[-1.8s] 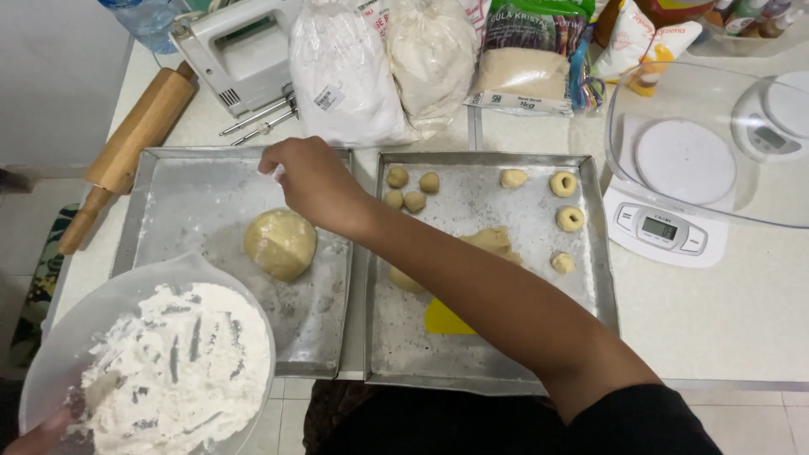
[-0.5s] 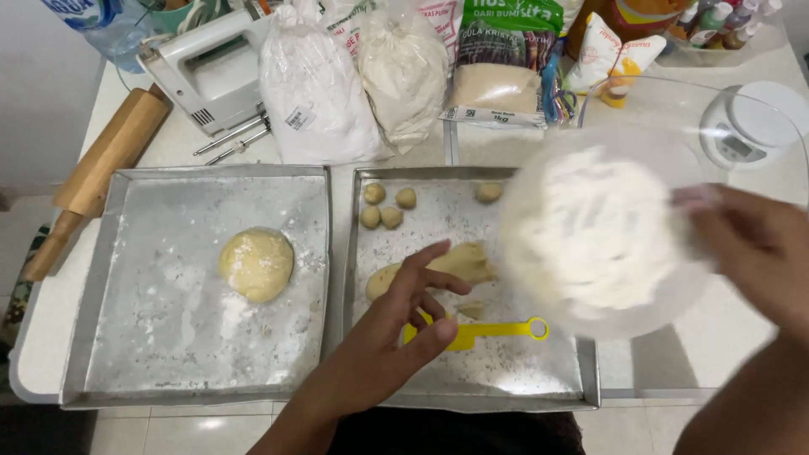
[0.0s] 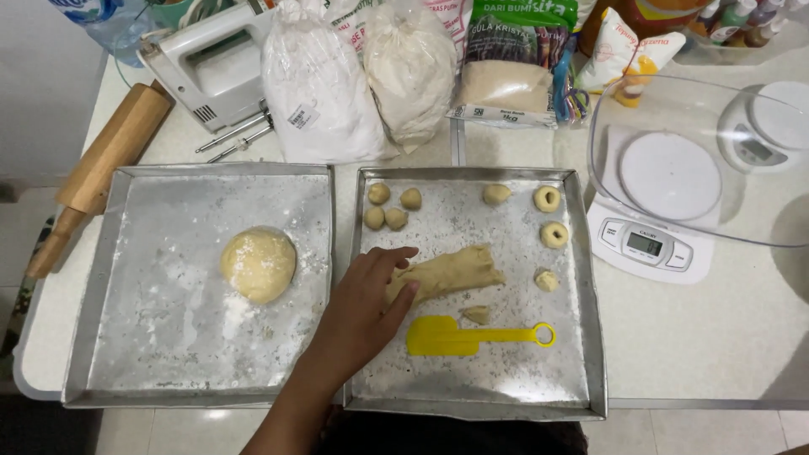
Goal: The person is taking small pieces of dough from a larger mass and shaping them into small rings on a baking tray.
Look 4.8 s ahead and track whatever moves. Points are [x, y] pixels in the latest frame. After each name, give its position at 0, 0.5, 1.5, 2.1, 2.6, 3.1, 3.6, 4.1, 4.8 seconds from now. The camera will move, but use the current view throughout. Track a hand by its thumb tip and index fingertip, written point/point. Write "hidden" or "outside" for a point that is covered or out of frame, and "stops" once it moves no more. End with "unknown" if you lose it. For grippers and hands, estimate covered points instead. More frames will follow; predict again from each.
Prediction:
yellow plastic spatula: [473, 336] [473, 336] [473, 336] [473, 336] [473, 336] [473, 336] [473, 336] [473, 336] [510, 342]
small dough lump: [477, 313] [477, 313] [518, 263] [466, 222] [459, 218] [461, 222] [515, 180] [685, 160] [685, 160]
left hand: [416, 283]/[417, 253] [467, 289]/[463, 244] [469, 259]/[473, 246] [460, 235]/[458, 210] [453, 220]/[453, 207] [461, 232]/[453, 221] [465, 243]/[463, 227] [483, 288]/[479, 247] [481, 284]/[482, 244]

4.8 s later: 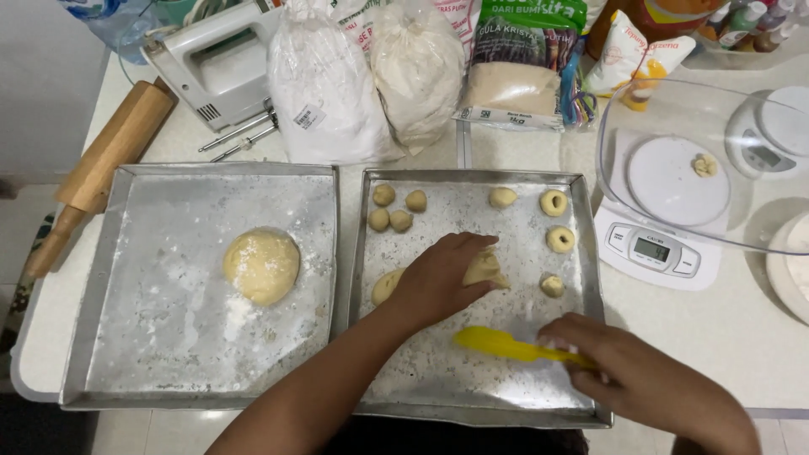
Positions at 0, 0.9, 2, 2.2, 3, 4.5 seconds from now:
yellow plastic spatula: [525, 349] [542, 271] [540, 286] [535, 285] [500, 277] [730, 115]
left hand: [492, 289]/[492, 248] [495, 294]/[503, 256] [489, 285]/[486, 272] [486, 283]/[484, 273] [486, 286]/[482, 277] [489, 286]/[486, 255]
right hand: [566, 368]/[536, 344] [537, 312]/[540, 310] [534, 319]/[544, 297] [534, 321]/[543, 298] [511, 315]/[508, 297] [657, 170]/[674, 160]

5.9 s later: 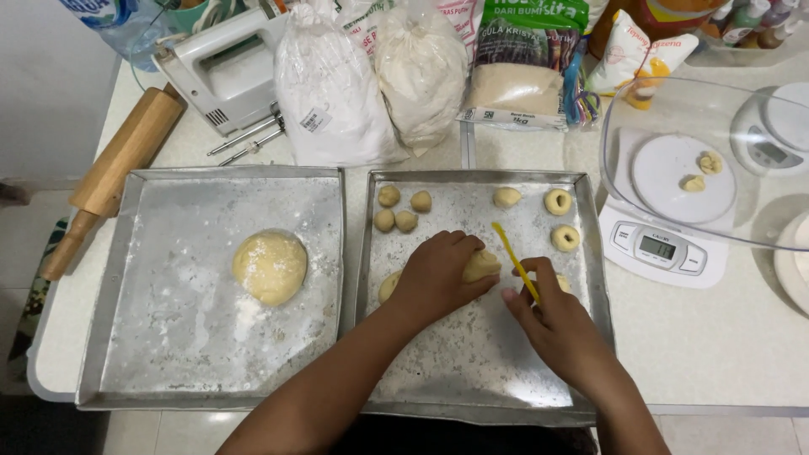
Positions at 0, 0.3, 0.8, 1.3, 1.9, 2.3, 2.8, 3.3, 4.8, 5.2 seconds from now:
yellow plastic spatula: [518, 265] [563, 248] [515, 280] [493, 249] [507, 272] [496, 257] [517, 244] [525, 251] [516, 266] [518, 269]
thin dough sliver: hidden hidden hidden hidden hidden hidden hidden [513, 255] [687, 170] [687, 170]
left hand: [497, 281]/[482, 253] [500, 281]/[487, 255] [497, 278]/[487, 266] [489, 275]/[484, 265] [483, 270]/[481, 259] [484, 270]/[481, 261] [484, 271]/[480, 262] [480, 270]/[478, 260] [490, 287]/[489, 257] [490, 281]/[489, 259]
right hand: [507, 293]/[510, 287] [550, 276]/[544, 271] [522, 308]/[526, 294] [507, 277]/[504, 274] [522, 306]/[516, 293] [519, 305]/[507, 279] [529, 276]/[525, 262] [523, 267]/[523, 247] [520, 287]/[524, 294] [520, 292]/[521, 287]

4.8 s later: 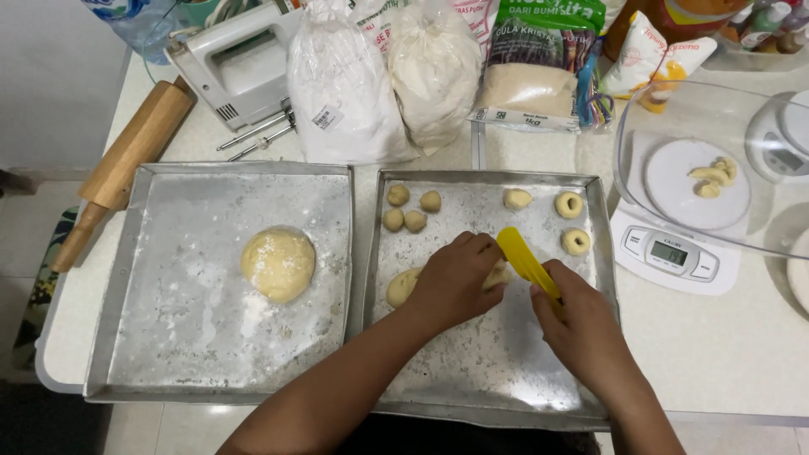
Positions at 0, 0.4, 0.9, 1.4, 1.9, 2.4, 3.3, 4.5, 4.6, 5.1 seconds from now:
yellow plastic spatula: [531, 268] [532, 271] [516, 282] [481, 323] stops
long strip of dough: [447, 279] [448, 280] [474, 268] stops
small dough lump: [724, 167] [724, 167] [724, 167] [724, 167] [694, 162] [499, 217] [508, 212] [503, 220] [504, 218] [497, 205]
left hand: [501, 288]/[502, 258] [502, 282]/[501, 260] [479, 255]/[475, 205] [424, 216]/[425, 192] [449, 215]/[455, 193] [484, 210]/[489, 184] [494, 221]/[499, 211] [504, 236]/[489, 215] [500, 233]/[488, 218] [484, 215]/[486, 203]
right hand: [534, 290]/[537, 297] [534, 294]/[534, 289] [530, 319]/[522, 271] [709, 183]/[719, 141] [673, 162]/[673, 146] [493, 220]/[487, 195] [503, 217]/[499, 203] [507, 225]/[512, 205] [507, 226]/[512, 207] [506, 206]/[511, 186]

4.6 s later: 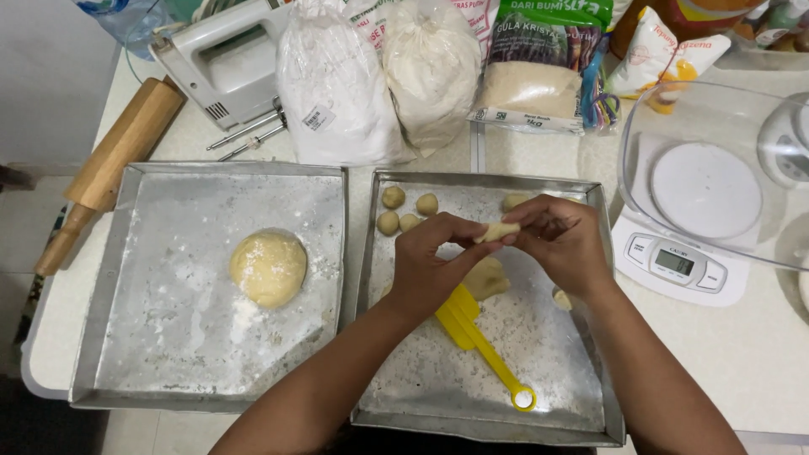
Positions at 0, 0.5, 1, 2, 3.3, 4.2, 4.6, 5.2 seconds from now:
small dough lump: [498, 231] [491, 217] [494, 230] [501, 232] [495, 226] [502, 220] [486, 219] [497, 237]
left hand: [493, 246]/[481, 230] [477, 226]/[480, 214] [488, 240]/[477, 220] [488, 234]/[495, 216] [479, 231]/[481, 215] [491, 242]/[483, 223] [476, 227]/[477, 212] [485, 244]/[489, 226]
right hand: [502, 237]/[508, 217] [501, 217]/[506, 195] [488, 245]/[484, 212] [508, 220]/[508, 212] [500, 228]/[502, 209] [505, 222]/[507, 208] [498, 232]/[497, 213] [499, 223]/[499, 212]

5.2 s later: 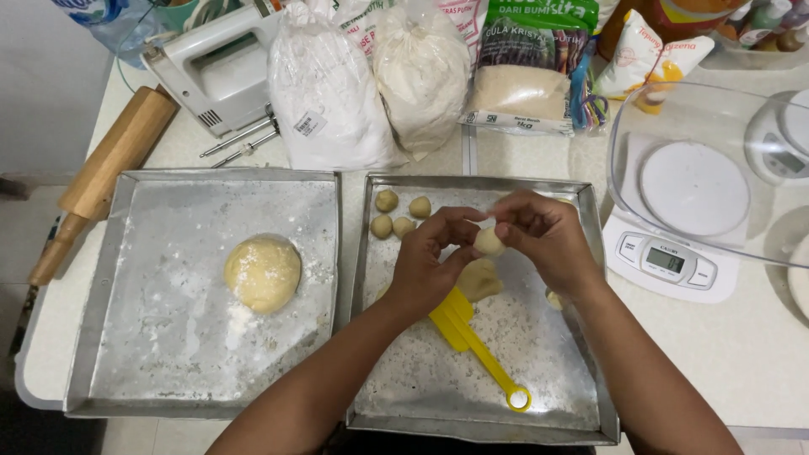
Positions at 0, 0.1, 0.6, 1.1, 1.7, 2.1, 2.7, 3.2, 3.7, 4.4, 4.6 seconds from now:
small dough lump: [489, 240] [487, 239] [476, 230] [484, 220] [492, 232] [489, 231] [481, 225] [477, 235] [493, 230] [485, 224] [480, 232]
left hand: [478, 247]/[482, 229] [479, 245]/[486, 225] [466, 231]/[468, 223] [473, 236]/[471, 198] [479, 236]/[480, 225] [479, 240]/[479, 229] [479, 234]/[477, 207] [473, 232]/[475, 223] [480, 235]/[487, 219] [471, 222]/[486, 212] [471, 226]/[478, 220]
right hand: [491, 225]/[491, 215] [490, 228]/[495, 204] [485, 244]/[495, 203] [497, 224]/[501, 207] [500, 222]/[500, 209] [497, 218]/[502, 201] [478, 244]/[487, 215] [468, 253]/[473, 213] [475, 246]/[490, 213] stops

